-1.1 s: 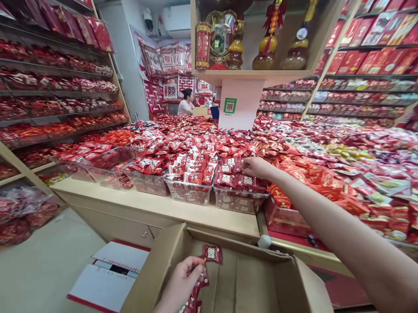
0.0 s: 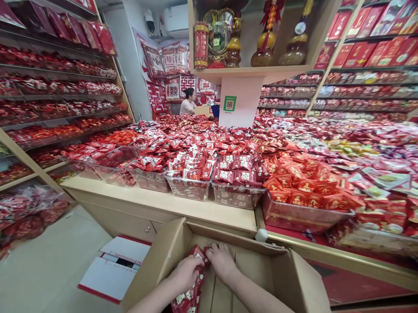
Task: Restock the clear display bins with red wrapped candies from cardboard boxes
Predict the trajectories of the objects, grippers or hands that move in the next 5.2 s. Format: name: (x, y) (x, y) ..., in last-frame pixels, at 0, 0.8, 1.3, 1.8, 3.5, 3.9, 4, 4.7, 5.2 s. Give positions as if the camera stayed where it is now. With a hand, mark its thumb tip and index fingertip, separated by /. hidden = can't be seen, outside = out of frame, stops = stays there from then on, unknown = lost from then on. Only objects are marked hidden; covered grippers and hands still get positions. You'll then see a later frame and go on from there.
dark red candy packet: (206, 253) (234, 247) (231, 242) (217, 251) (222, 167) stops
dark red candy packet: (197, 257) (224, 261) (223, 260) (224, 270) hidden (203, 241) (203, 222) (236, 232) (232, 263)
left hand: (196, 274)/(205, 268) (233, 239)/(233, 235) (224, 236)/(228, 233) (226, 252)/(231, 258) unknown
right hand: (215, 256)/(207, 256) (240, 235)/(239, 238) (242, 239)/(242, 239) (226, 258)/(227, 246) (223, 160)/(224, 159) (212, 191)/(213, 187) (207, 220)/(208, 213) (249, 235)/(244, 247) (242, 271)/(228, 238)

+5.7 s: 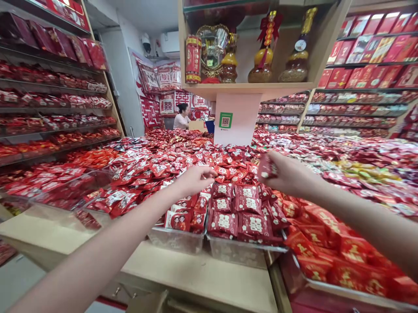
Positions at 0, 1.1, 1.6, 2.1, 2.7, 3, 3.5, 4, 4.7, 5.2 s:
dark red candy packet: (266, 169) (223, 176) (222, 176) (224, 178) (225, 189) stops
left hand: (216, 184)/(220, 181) (214, 181)/(223, 179) (217, 179)/(221, 178) (222, 180)/(221, 179) (226, 175)/(228, 175) (226, 182)/(229, 173) (226, 181)/(228, 180) outside outside outside
right hand: (261, 183)/(260, 170) (226, 184)/(222, 175) (227, 177)/(226, 176) (234, 178)/(237, 173) (251, 164)/(247, 163) (250, 166)/(249, 165) (242, 171)/(241, 170) outside outside outside

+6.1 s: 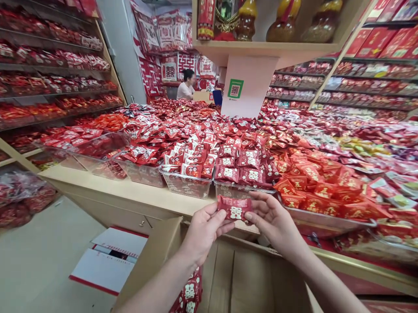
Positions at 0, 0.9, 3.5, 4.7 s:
dark red candy packet: (234, 209) (237, 200) (213, 260) (281, 165)
left hand: (229, 209)/(235, 203) (237, 208)/(227, 191) (223, 281)/(223, 260) (217, 162)/(224, 154)
right hand: (248, 211)/(249, 193) (241, 204)/(235, 199) (235, 267)/(232, 249) (287, 161)/(288, 168)

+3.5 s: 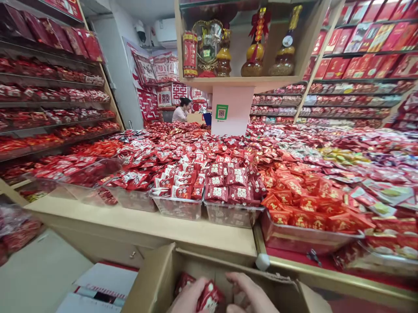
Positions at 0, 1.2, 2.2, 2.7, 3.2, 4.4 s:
dark red candy packet: (209, 298) (264, 184) (238, 171) (241, 171) stops
dark red candy packet: hidden (189, 286) (189, 286) (189, 286) (186, 305) (231, 278)
left hand: outside/(219, 297) (206, 185)/(212, 175) (219, 176)/(227, 164) (219, 175)/(224, 164) outside/(207, 304) (234, 303)/(228, 289)
right hand: (231, 305)/(227, 281) (267, 180)/(271, 187) (243, 165)/(240, 164) (246, 177)/(242, 178) outside/(188, 298) (244, 287)/(245, 279)

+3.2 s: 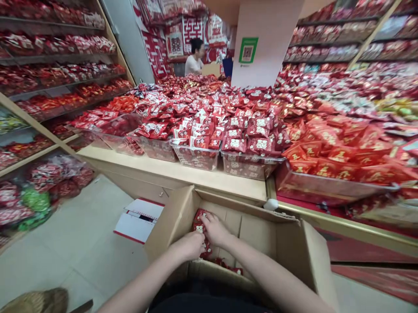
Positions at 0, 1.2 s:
dark red candy packet: (201, 223) (237, 208)
left hand: (214, 223)/(217, 219) (240, 215)/(235, 209)
right hand: (208, 233)/(202, 218) (250, 207)/(251, 204)

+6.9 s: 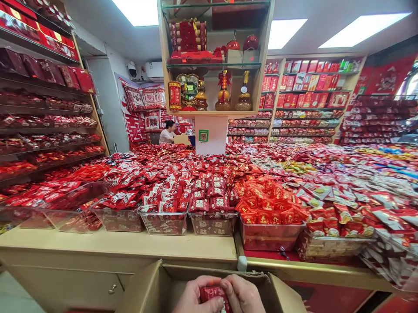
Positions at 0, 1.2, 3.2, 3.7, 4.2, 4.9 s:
dark red candy packet: (214, 298) (212, 274) (204, 181) (201, 180) (197, 189) (197, 187)
left hand: (223, 300)/(223, 282) (210, 273)/(206, 270) unknown
right hand: (224, 283)/(221, 295) (216, 281)/(214, 273) (200, 182)/(199, 178) (210, 177)/(208, 175) (199, 192)/(194, 190) (201, 190)/(201, 188)

